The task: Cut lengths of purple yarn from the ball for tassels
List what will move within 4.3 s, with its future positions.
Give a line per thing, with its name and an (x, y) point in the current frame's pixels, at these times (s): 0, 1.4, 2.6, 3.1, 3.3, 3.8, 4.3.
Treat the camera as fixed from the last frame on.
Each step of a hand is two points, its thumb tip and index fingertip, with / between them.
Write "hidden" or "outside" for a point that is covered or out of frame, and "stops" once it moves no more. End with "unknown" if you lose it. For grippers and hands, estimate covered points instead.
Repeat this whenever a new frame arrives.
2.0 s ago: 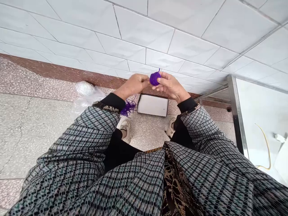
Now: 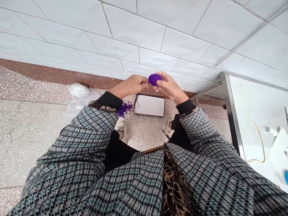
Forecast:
purple yarn ball: (155, 79) (156, 82) (163, 76) (160, 79) (155, 81) (165, 69) (151, 101)
left hand: (148, 86)/(147, 90) (146, 85)/(146, 89) (147, 89)/(144, 94) (144, 90)/(142, 94) (150, 100)/(147, 104) (149, 99)/(146, 102) (146, 92)/(145, 95)
right hand: (148, 83)/(156, 77) (151, 86)/(152, 78) (158, 78)/(155, 74) (155, 81)/(154, 76) (152, 81)/(155, 78) (160, 70)/(160, 66) (152, 105)/(148, 98)

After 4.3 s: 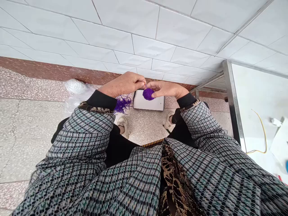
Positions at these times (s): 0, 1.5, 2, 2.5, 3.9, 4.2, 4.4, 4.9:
purple yarn ball: (148, 94) (162, 65) (158, 78) (160, 73) (157, 71) (154, 89) (157, 80) (159, 97)
left hand: (143, 85)/(142, 89) (147, 88)/(145, 92) (146, 83)/(145, 88) (154, 99)/(152, 102) (152, 91)/(151, 94) (149, 86)/(148, 89) (148, 85)/(146, 87) (152, 89)/(149, 93)
right hand: (150, 99)/(145, 92) (154, 64)/(159, 65) (158, 82)/(152, 73) (156, 76)/(160, 69) (151, 72)/(160, 70) (154, 93)/(151, 85) (157, 85)/(155, 75) (159, 100)/(156, 90)

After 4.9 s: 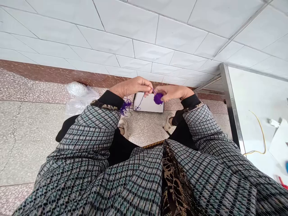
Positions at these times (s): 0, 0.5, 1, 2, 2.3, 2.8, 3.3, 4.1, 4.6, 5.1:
purple yarn ball: (158, 98) (174, 70) (162, 71) (164, 104) (190, 88) (161, 85) (156, 90) (181, 70) (171, 72) (159, 80)
left hand: (152, 91)/(148, 95) (137, 90)/(141, 87) (155, 90)/(156, 94) (150, 88)/(144, 93) (134, 88)/(130, 90) (154, 86)/(157, 84) (151, 93)/(151, 96) (148, 93)/(144, 97) (138, 93)/(142, 86) (153, 91)/(153, 95)
right hand: (158, 102)/(155, 92) (176, 67)/(172, 75) (157, 72)/(161, 69) (167, 107)/(161, 102) (194, 93)/(177, 85) (162, 85)/(156, 80) (153, 95)/(152, 87) (182, 78)/(172, 71) (173, 75)/(172, 67) (156, 83)/(158, 75)

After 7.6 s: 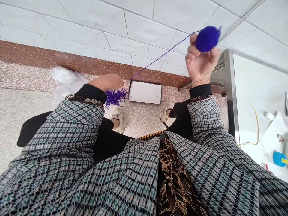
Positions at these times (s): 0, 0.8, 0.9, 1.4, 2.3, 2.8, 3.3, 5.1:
purple yarn ball: hidden (156, 61) (155, 63) (155, 87) (170, 83) (216, 45) (177, 59) (156, 59)
left hand: (128, 87)/(119, 86) (142, 68)/(141, 53) (149, 69)/(150, 59) (148, 77)/(146, 81) (149, 85)/(150, 87) unknown

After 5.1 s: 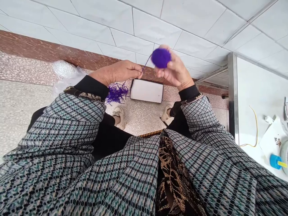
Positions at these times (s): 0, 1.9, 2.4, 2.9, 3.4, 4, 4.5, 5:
purple yarn ball: (161, 58) (187, 55) (254, 39) (170, 55) (158, 59) (148, 83) (151, 85) (153, 80)
right hand: (157, 65)/(154, 52) (186, 62)/(176, 46) (168, 77)/(173, 72) (171, 58)/(166, 52) (153, 66)/(156, 56) (148, 84)/(148, 74) (151, 85)/(150, 74) (151, 82)/(152, 73)

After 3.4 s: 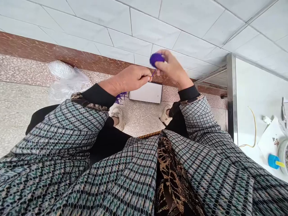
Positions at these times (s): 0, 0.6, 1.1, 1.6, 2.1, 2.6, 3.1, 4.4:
purple yarn ball: (157, 60) (147, 84) (150, 85) (152, 80) (184, 53) (243, 40) (202, 42) (154, 62)
left hand: (147, 76)/(148, 81) (143, 79)/(138, 82) (144, 83)/(140, 86) (146, 87)/(141, 89) (144, 90)/(147, 88) unknown
right hand: (152, 67)/(155, 57) (147, 85)/(147, 75) (150, 86)/(149, 75) (150, 82)/(151, 73) (189, 58)/(165, 51) (236, 56)/(226, 61) (200, 48)/(195, 47) (150, 66)/(152, 56)

